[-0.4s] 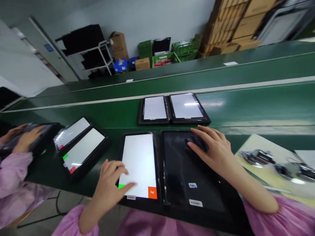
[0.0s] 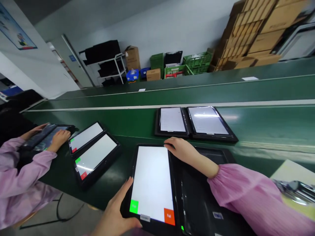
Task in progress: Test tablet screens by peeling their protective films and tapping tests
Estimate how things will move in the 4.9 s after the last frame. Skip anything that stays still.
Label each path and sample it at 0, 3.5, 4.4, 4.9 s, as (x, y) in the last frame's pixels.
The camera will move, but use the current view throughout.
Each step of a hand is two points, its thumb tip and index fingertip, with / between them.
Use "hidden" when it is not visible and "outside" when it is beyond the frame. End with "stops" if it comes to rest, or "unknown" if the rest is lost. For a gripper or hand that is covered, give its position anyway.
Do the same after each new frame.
clear protective film with white label: (153, 184) hidden (157, 130) (158, 139)
left hand: (134, 223)/(130, 179) (137, 148)/(139, 139) (138, 145)/(139, 142) (137, 145)/(139, 143)

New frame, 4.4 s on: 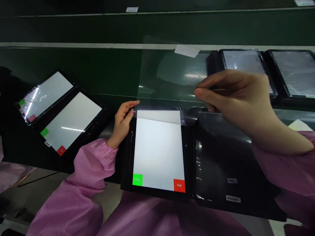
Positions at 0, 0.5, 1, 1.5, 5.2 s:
clear protective film with white label: (170, 82) (171, 98) (165, 115) (161, 159) (161, 159)
left hand: (135, 108)/(136, 103) (134, 108)/(136, 104) (135, 108)/(137, 105) (132, 107)/(137, 105) (131, 150)/(128, 129)
right hand: (193, 90)/(198, 89) (192, 112)/(199, 113) (185, 129)/(192, 128) (150, 197)/(144, 185) (245, 142)/(257, 126)

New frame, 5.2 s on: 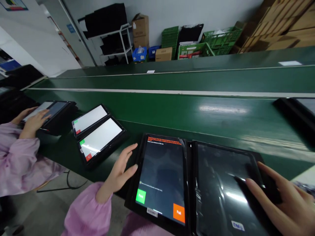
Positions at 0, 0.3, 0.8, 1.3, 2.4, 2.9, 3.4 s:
black foam tray with one lit and one dark tablet: (192, 187) (192, 187) (192, 187) (192, 187) (192, 187) (192, 187) (194, 145)
clear protective film with white label: (162, 178) (162, 178) (162, 178) (162, 178) (162, 178) (162, 178) (167, 135)
blue pen: (269, 185) (269, 185) (271, 186) (226, 163) (300, 192) stops
left hand: (138, 163)/(138, 146) (151, 152)/(153, 148) (153, 149)/(154, 142) (153, 147)/(155, 142) (142, 126)/(149, 130) (126, 162)/(131, 152) (133, 131)/(137, 127)
right hand: (247, 177)/(254, 161) (255, 182)/(257, 167) (257, 179)/(257, 166) (209, 163)/(199, 149) (179, 169)/(182, 156) unknown

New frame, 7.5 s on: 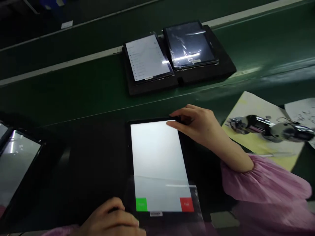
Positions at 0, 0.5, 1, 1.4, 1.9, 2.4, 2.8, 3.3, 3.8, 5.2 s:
clear protective film with white label: (162, 203) (157, 164) (152, 134) (149, 114) (152, 110) (154, 105) (153, 105) (148, 128) (157, 171) (162, 152)

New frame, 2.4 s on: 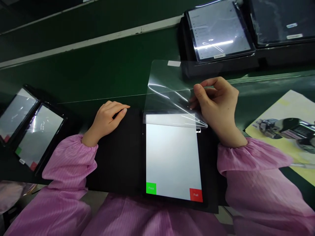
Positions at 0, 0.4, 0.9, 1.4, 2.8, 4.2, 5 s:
clear protective film with white label: (175, 94) (173, 94) (169, 115) (171, 158) (178, 142) (172, 156) (172, 156)
left hand: (125, 110)/(130, 108) (126, 110)/(129, 108) (126, 110)/(129, 108) (126, 110)/(129, 107) (146, 140)/(144, 142) (121, 152)/(125, 152) (123, 111)/(117, 112)
right hand: (191, 84)/(199, 89) (188, 86)/(197, 90) (201, 114)/(206, 122) (184, 203)/(176, 189) (173, 217)/(171, 195) (198, 203)/(189, 185) (181, 96)/(182, 103)

